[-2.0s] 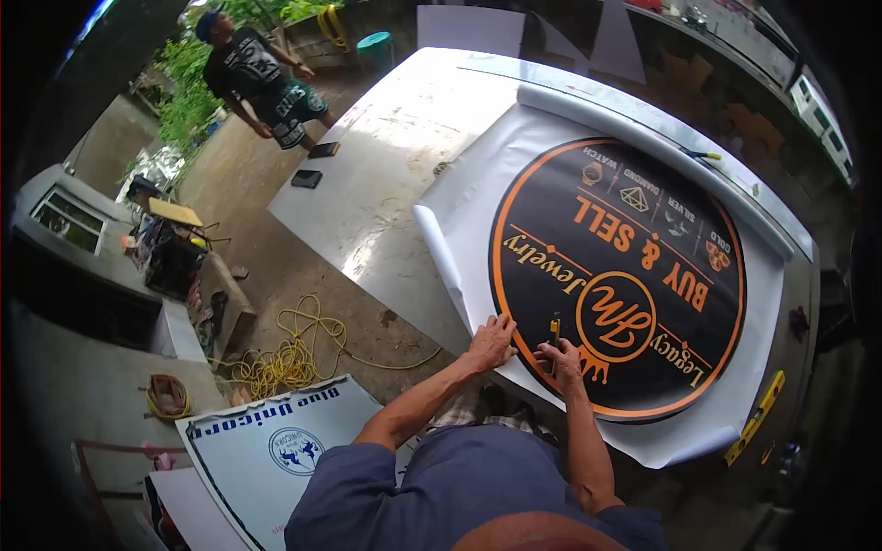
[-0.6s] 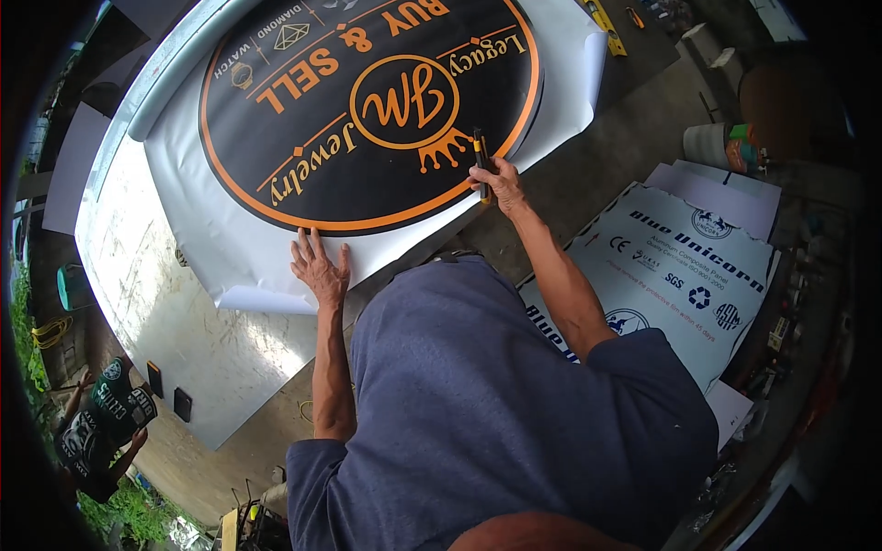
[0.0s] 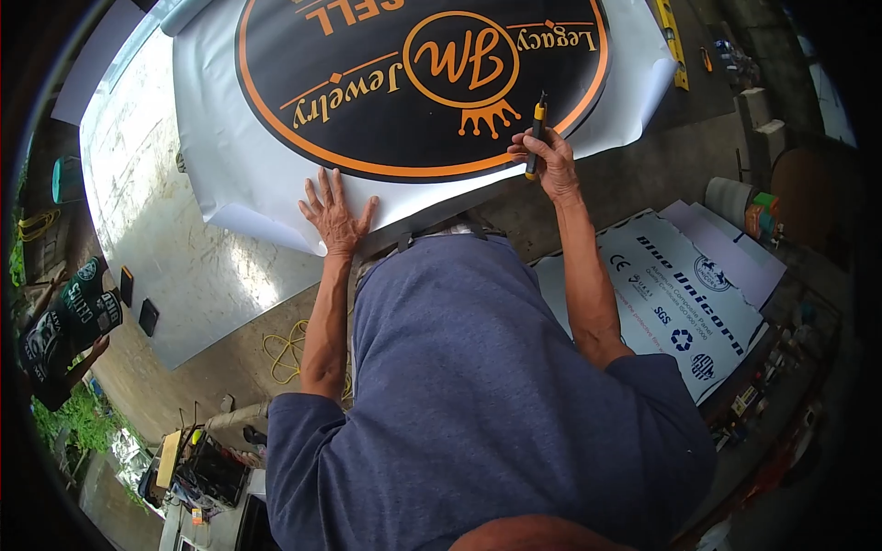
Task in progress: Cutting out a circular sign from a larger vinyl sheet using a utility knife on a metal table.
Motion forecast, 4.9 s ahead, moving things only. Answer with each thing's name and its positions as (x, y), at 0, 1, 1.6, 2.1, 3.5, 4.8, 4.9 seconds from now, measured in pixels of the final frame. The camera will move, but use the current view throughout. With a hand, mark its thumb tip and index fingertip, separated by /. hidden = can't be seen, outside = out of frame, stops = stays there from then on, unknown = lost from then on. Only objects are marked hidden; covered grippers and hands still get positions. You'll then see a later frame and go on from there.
yellow and black utility knife: (536, 136) (492, 155) (475, 150) (374, 158) (266, 106) stops
left hand: (376, 200)/(336, 169) (365, 192)/(327, 165) (362, 191)/(328, 168) (310, 161)/(293, 141) (267, 125)/(253, 104) stops
right hand: (527, 138)/(527, 132) (480, 166)/(488, 156) (466, 163)/(470, 147) (367, 156)/(372, 152) (259, 112)/(269, 105) stops

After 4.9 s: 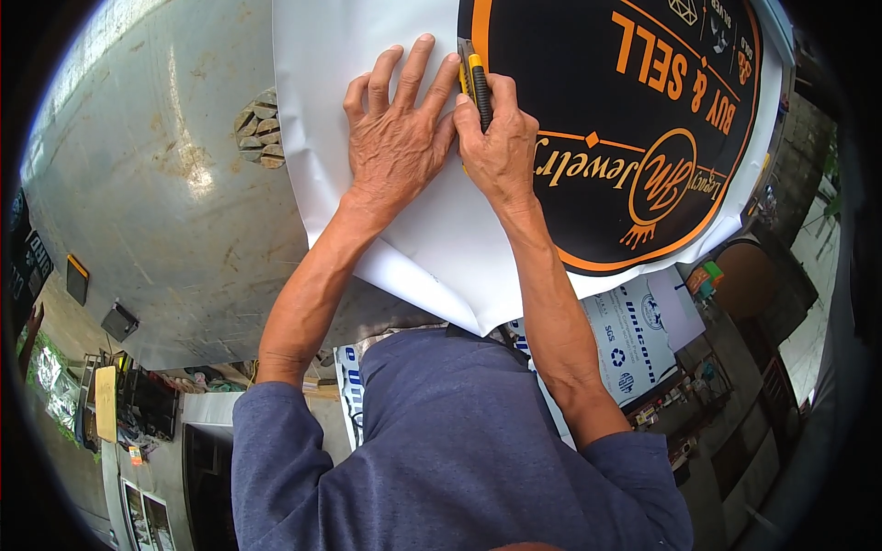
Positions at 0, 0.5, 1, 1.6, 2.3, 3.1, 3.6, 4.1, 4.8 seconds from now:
left hand: (450, 113)/(453, 65) (449, 141)/(439, 64) unknown

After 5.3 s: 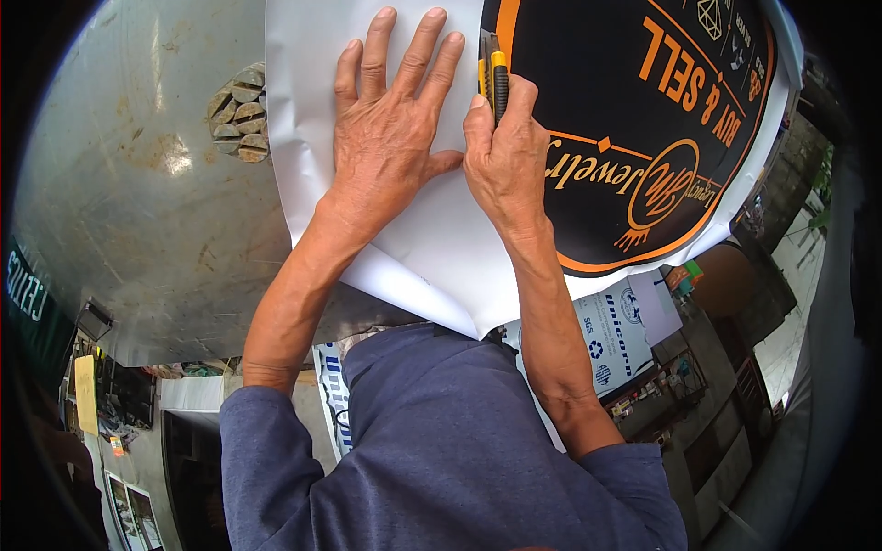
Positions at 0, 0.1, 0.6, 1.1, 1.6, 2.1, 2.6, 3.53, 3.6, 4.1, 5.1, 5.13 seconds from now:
yellow and black utility knife: (495, 79) (493, 77) (493, 75) (494, 74) (493, 75) (494, 75) (493, 79) (512, 94) (502, 84) (515, 75) (503, 66) (503, 67)
right hand: (472, 103)/(493, 91) (471, 102)/(491, 89) (477, 96)/(492, 86) (476, 96)/(490, 85) (474, 98)/(491, 91) (476, 99)/(493, 93) (476, 103)/(493, 98) (507, 85)/(504, 73) (497, 79)/(495, 72) (512, 88)/(511, 82) (496, 83)/(498, 87) (497, 82)/(498, 87)

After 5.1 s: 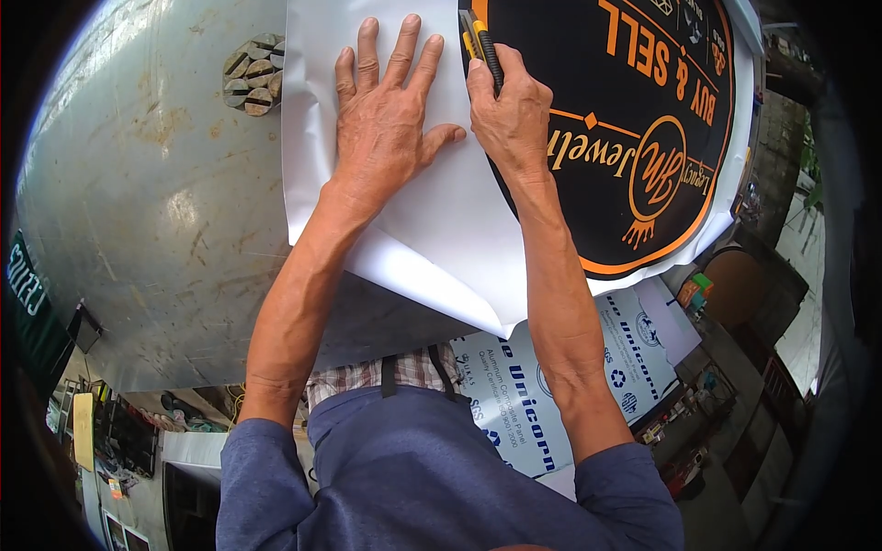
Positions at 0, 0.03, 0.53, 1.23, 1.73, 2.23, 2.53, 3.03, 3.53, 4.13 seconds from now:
yellow and black utility knife: (482, 52) (483, 53) (483, 50) (484, 50) (483, 50) (488, 59) (483, 58) (482, 61) (483, 66) (485, 70)
right hand: (478, 66)/(481, 73) (479, 65)/(481, 73) (480, 63)/(482, 71) (478, 63)/(482, 72) (475, 62)/(482, 78) (478, 68)/(487, 86) (478, 69)/(487, 87) (478, 73)/(485, 90) (479, 79)/(485, 94) (481, 83)/(486, 99)

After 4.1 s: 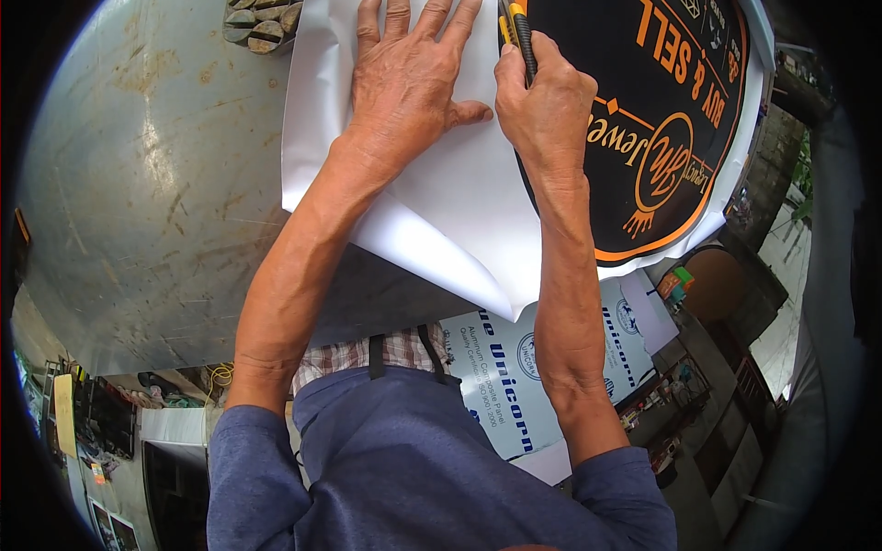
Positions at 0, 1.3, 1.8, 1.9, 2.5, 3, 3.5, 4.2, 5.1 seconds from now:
yellow and black utility knife: (518, 39) (515, 51) (515, 55) (514, 55) (516, 60) (515, 65) (515, 70) (514, 78) (517, 85)
right hand: (512, 51)/(515, 69) (508, 60)/(509, 70) (506, 64)/(507, 72) (506, 66)/(508, 74) (508, 71)/(508, 76) (506, 79)/(512, 91) (507, 84)/(512, 96) (508, 92)/(512, 99) (507, 101)/(515, 104)

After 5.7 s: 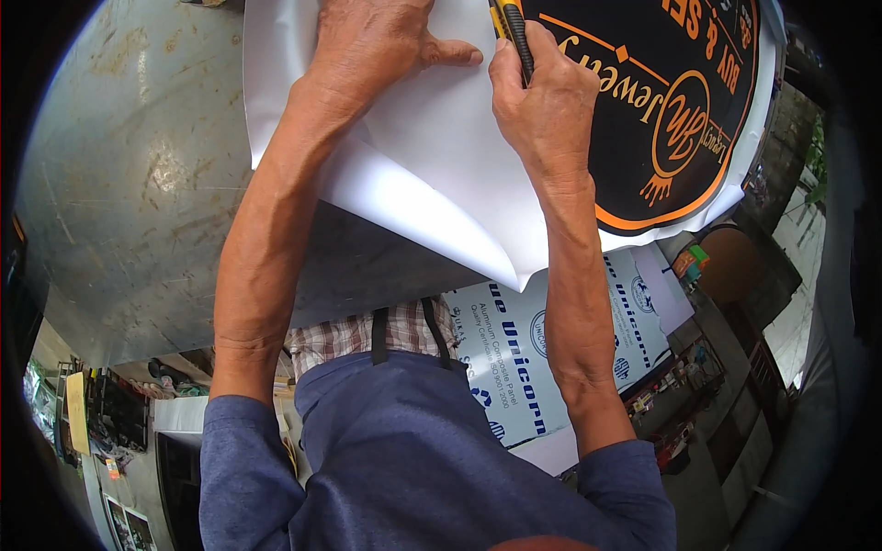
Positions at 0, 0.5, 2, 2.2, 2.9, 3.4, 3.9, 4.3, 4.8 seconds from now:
yellow and black utility knife: (511, 34) (512, 36) (517, 43) (517, 45) (517, 49) (518, 44) (516, 51) (518, 56) (519, 58)
right hand: (503, 50)/(513, 57) (506, 52)/(514, 62) (512, 57)/(519, 72) (513, 61)/(519, 74) (511, 67)/(518, 76) (511, 66)/(520, 69) (510, 69)/(517, 73) (513, 73)/(521, 80) (514, 77)/(522, 87)

